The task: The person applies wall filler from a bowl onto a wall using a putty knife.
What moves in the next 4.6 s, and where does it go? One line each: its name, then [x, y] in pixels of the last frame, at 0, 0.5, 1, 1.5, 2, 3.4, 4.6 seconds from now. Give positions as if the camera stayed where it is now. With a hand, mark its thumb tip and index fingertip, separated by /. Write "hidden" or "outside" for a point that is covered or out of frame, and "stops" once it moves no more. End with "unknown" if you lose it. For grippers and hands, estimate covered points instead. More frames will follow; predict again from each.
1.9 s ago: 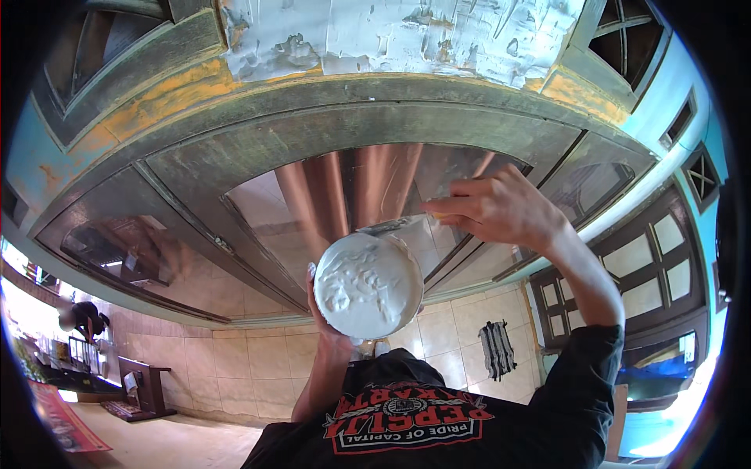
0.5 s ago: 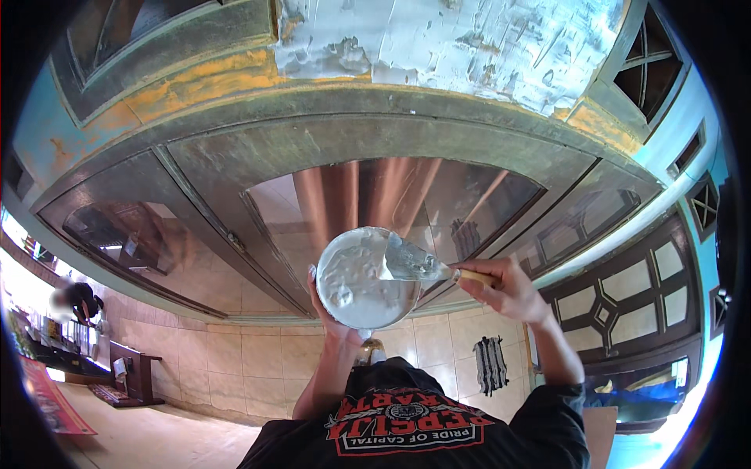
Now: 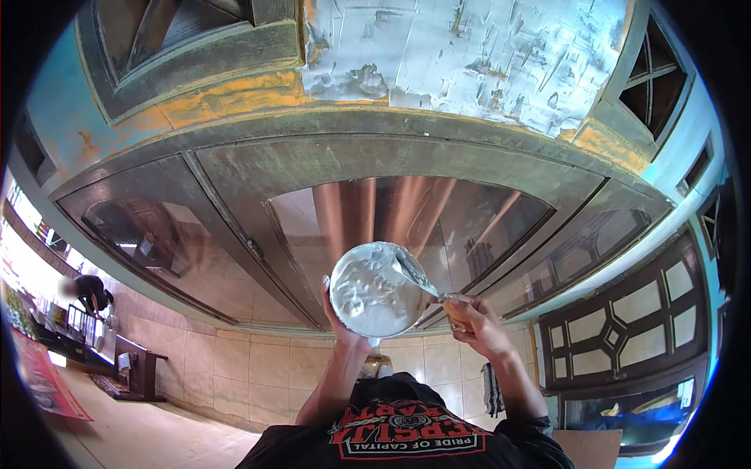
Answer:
round bowl of white filler: [378, 290] [385, 278] [376, 278] [372, 284] [374, 282] [339, 285] [336, 294]
putty knife with wooden handle: [431, 288] [458, 266] [597, 81] [612, 13] [622, 14] [599, 113] [545, 31]
left hand: [322, 283]/[361, 264] [320, 268]/[367, 248] [310, 271]/[359, 247] [313, 290]/[344, 256] [317, 276]/[358, 257] [282, 286]/[320, 258] [280, 306]/[307, 280]
right hand: [452, 301]/[434, 304] [478, 291]/[455, 290] [589, 141]/[592, 107] [604, 56]/[629, 32] [620, 56]/[639, 38] [581, 149]/[612, 125] [540, 92]/[568, 51]

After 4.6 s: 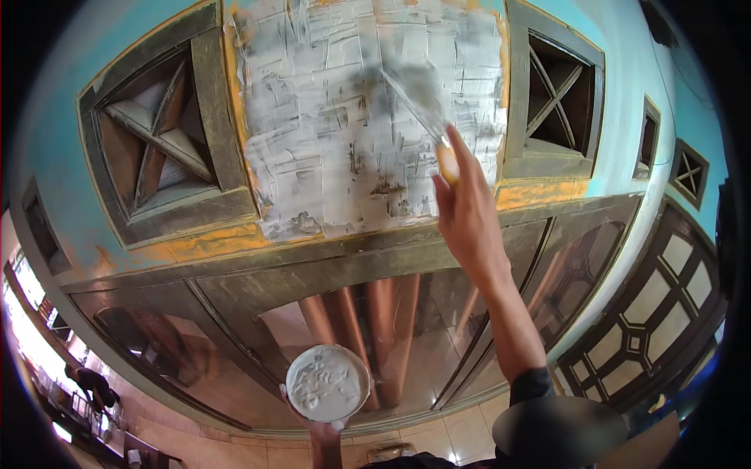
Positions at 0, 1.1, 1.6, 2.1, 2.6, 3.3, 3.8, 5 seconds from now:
round bowl of white filler: [327, 383] [322, 399] [319, 391] [330, 386] [335, 388] [335, 384] [323, 387] [326, 388]
putty knife with wooden handle: [431, 129] [358, 196] [370, 225] [383, 220] [372, 196] [346, 93] [320, 101] [372, 282]
left hand: [281, 397]/[301, 375] [305, 435]/[295, 393] [283, 421]/[297, 381] [294, 410]/[306, 377] [291, 396]/[312, 370] [312, 406]/[295, 380] [289, 405]/[294, 379] [278, 402]/[300, 377]
right hand: [440, 184]/[452, 137] [369, 235]/[380, 211] [381, 259]/[379, 264] [378, 255]/[380, 260] [367, 235]/[370, 242] [351, 141]/[356, 164] [323, 148]/[329, 172] [373, 317]/[367, 322]

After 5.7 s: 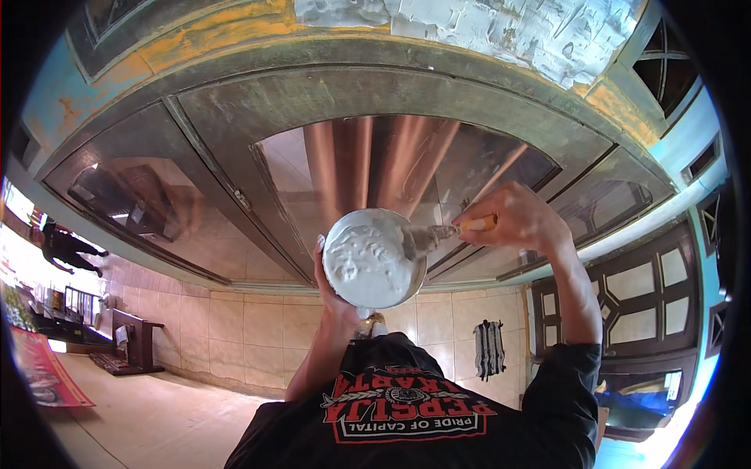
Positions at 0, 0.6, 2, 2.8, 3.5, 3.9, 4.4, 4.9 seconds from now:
round bowl of white filler: [373, 258] [362, 251] [360, 246] [365, 250] [385, 266] stops
putty knife with wooden handle: [441, 233] [395, 262] [385, 270] [413, 234] [397, 237] [404, 229] [388, 246] [391, 264]
left hand: [316, 242]/[361, 225] [306, 247]/[343, 225] [301, 253]/[337, 224] [301, 250]/[347, 223] [323, 242]/[375, 225] [329, 237]/[383, 226] [333, 238]/[386, 230] [326, 241]/[378, 229]
right hand: [470, 235]/[462, 221] [408, 275]/[404, 263] [399, 286]/[397, 267] [440, 263]/[437, 237] [429, 249]/[414, 228] [429, 239]/[410, 223] [424, 239]/[402, 233] [424, 251]/[403, 248]

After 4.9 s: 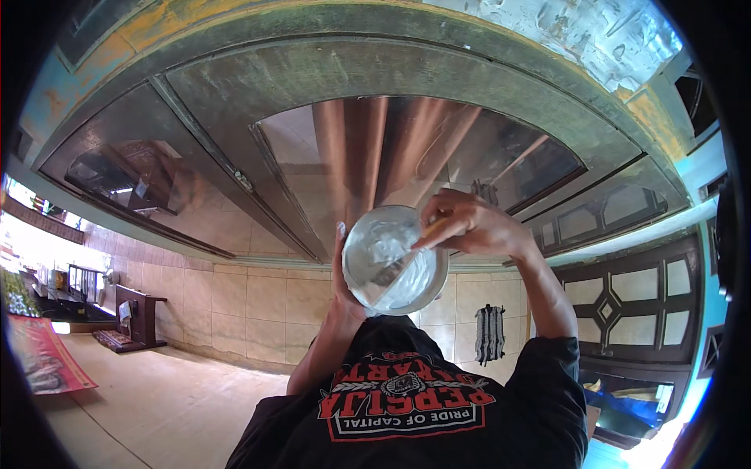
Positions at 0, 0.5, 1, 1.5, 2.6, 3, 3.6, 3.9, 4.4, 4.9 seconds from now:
round bowl of white filler: [394, 260] [391, 258] [377, 252] [372, 240] [378, 241] [389, 243] [388, 244] [385, 245] [380, 245] [379, 241]
putty knife with wooden handle: [402, 259] [426, 246] [427, 208] [417, 257] [433, 233] [441, 242] [458, 251] [433, 248] [435, 252] [421, 254]
left hand: [333, 229]/[390, 218] [333, 225]/[387, 215] [318, 231]/[363, 215] [308, 232]/[352, 208] [314, 230]/[358, 208] [324, 229]/[370, 207] [323, 232]/[367, 209] [320, 234]/[365, 212] [315, 236]/[359, 214] [315, 229]/[358, 208]
right hand: [438, 246]/[417, 243] [456, 236]/[435, 225] [463, 226]/[447, 207] [433, 270]/[428, 253] [458, 263]/[457, 237] [464, 266]/[464, 243] [473, 276]/[473, 255] [458, 267]/[453, 259] [452, 274]/[457, 265] [435, 276]/[444, 266]

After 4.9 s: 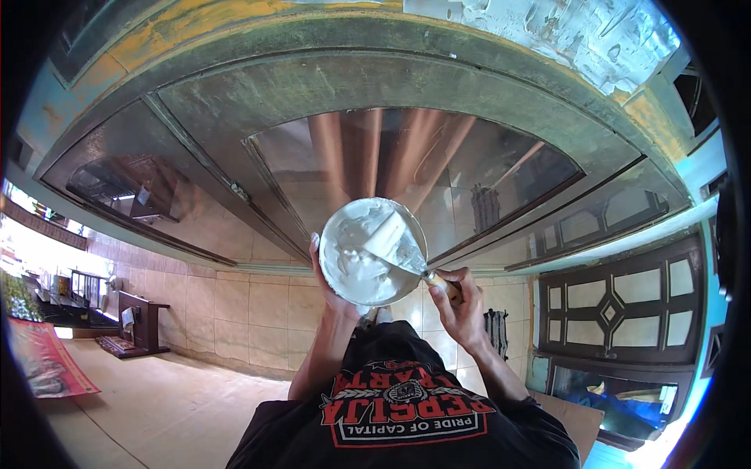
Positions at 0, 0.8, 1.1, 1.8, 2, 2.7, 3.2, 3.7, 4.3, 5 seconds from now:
round bowl of white filler: [373, 252] [367, 243] [372, 241] [378, 246] [381, 246] [383, 249] [382, 242] [383, 240] [393, 231] [371, 236]
putty knife with wooden handle: [415, 264] [426, 250] [414, 252] [440, 253] [425, 254] [437, 256] [431, 250] [424, 259] [563, 147] hidden
left hand: [310, 241]/[352, 219] [305, 234]/[347, 214] [306, 233]/[349, 213] [315, 234]/[357, 214] [318, 236]/[361, 216] [320, 238]/[365, 217] [318, 233]/[360, 212] [319, 230]/[365, 210] [324, 217]/[375, 197] [306, 227]/[354, 207]
right hand: [430, 286]/[438, 276] [435, 285]/[452, 266] [435, 288]/[447, 270] [446, 293]/[465, 277] [445, 293]/[461, 276] [450, 286]/[456, 283] [450, 286]/[449, 276] [447, 284]/[445, 284] [580, 219]/[565, 193] unknown

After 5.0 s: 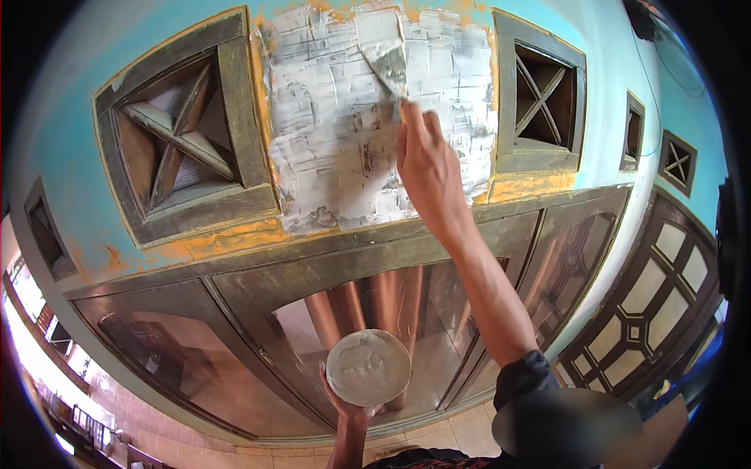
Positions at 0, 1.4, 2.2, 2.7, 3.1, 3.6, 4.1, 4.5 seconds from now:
putty knife with wooden handle: [397, 84] [444, 65] [417, 143] [420, 164] [411, 247] [424, 280] [469, 243] [457, 231]
left hand: [321, 370]/[351, 351] [323, 368]/[359, 347] [318, 381]/[343, 354] [327, 395]/[339, 360] [316, 374]/[343, 353] [322, 371]/[349, 349] stops
right hand: [405, 132]/[410, 114] [442, 115]/[452, 93] [417, 176]/[426, 153] [424, 205]/[435, 180] [426, 280]/[437, 252] [442, 304]/[430, 299] [474, 270]/[462, 261] [459, 256]/[446, 253]

